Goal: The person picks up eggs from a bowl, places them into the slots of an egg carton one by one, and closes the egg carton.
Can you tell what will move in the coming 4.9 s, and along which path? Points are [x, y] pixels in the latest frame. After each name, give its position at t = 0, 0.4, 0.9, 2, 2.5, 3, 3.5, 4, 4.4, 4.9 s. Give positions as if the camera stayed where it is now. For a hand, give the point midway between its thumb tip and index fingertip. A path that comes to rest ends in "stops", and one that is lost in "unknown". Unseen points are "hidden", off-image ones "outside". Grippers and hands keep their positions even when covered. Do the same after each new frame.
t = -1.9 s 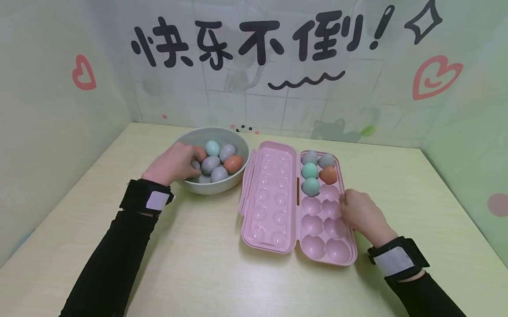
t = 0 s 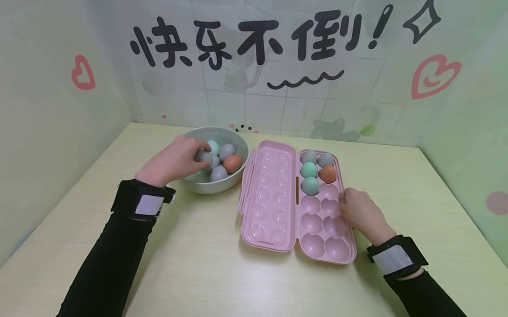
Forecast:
gray egg: [205, 159] [210, 158] [220, 154] [277, 175] [303, 182] [310, 179] [329, 177] [330, 182] [330, 186] [332, 191]
left hand: [209, 159] [214, 158] [225, 157] [279, 178] [298, 184] [303, 181] [323, 179] [325, 183] stops

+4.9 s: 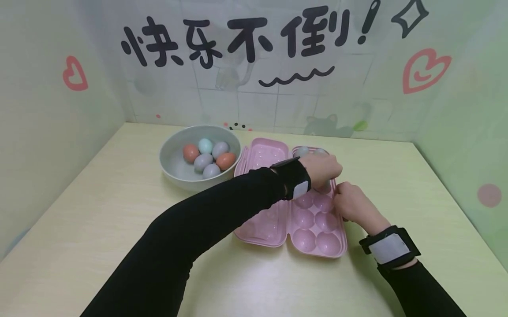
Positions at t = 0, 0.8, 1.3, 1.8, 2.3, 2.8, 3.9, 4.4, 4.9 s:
left hand: [319, 179] [320, 181] [320, 181] [310, 166] [231, 149] [206, 157] [211, 168] [211, 173] [212, 172]

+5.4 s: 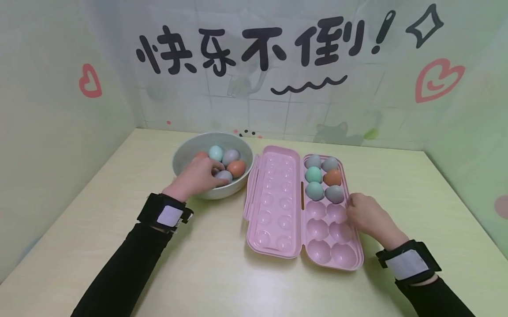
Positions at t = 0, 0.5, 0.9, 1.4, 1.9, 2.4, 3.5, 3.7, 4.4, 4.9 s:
gray egg: [224, 178] [225, 173] [227, 168] [227, 156] [232, 153] [240, 158] [282, 170] [287, 176] [310, 190] [318, 195]
left hand: [224, 179] [230, 170] [230, 167] [229, 156] [233, 154] [241, 158] [283, 172] [288, 178] [305, 190] [311, 198]

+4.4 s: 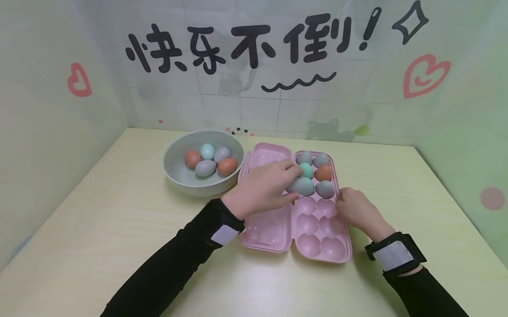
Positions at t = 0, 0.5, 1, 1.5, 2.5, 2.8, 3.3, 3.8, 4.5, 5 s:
gray egg: [299, 186] [307, 191] [311, 195] [309, 205] stops
left hand: [294, 186] [301, 193] [306, 194] [308, 199] [310, 197] [309, 198] [273, 171] [212, 152] [204, 158] [202, 159]

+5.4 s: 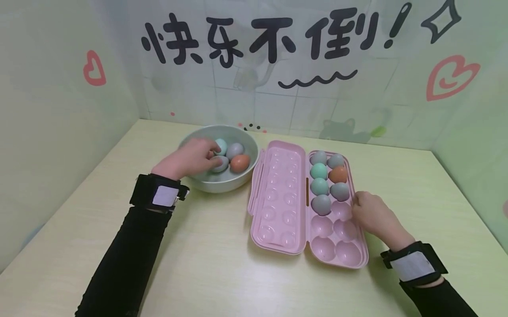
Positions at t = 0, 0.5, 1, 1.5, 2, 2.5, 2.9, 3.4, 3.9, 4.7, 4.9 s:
gray egg: [220, 164] [221, 163] [223, 171] [223, 171] [223, 171] [227, 148] [248, 150] [281, 176] [290, 188] [343, 191] [345, 193]
left hand: [220, 157] [220, 167] [221, 171] [221, 172] [221, 171] [232, 149] [252, 151] [282, 179] [295, 193] [337, 198] [339, 202]

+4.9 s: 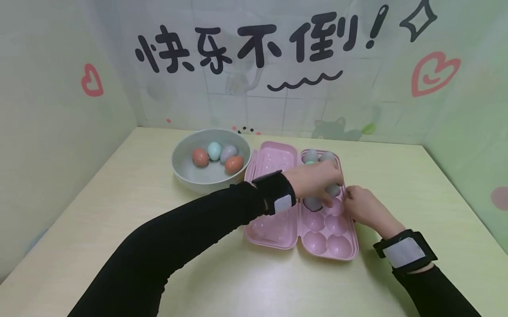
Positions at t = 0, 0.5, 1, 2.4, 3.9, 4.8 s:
gray egg: [333, 189] [333, 194] [333, 200] [334, 205] stops
left hand: [328, 198] [326, 198] [327, 198] [329, 197] [226, 155] [233, 163]

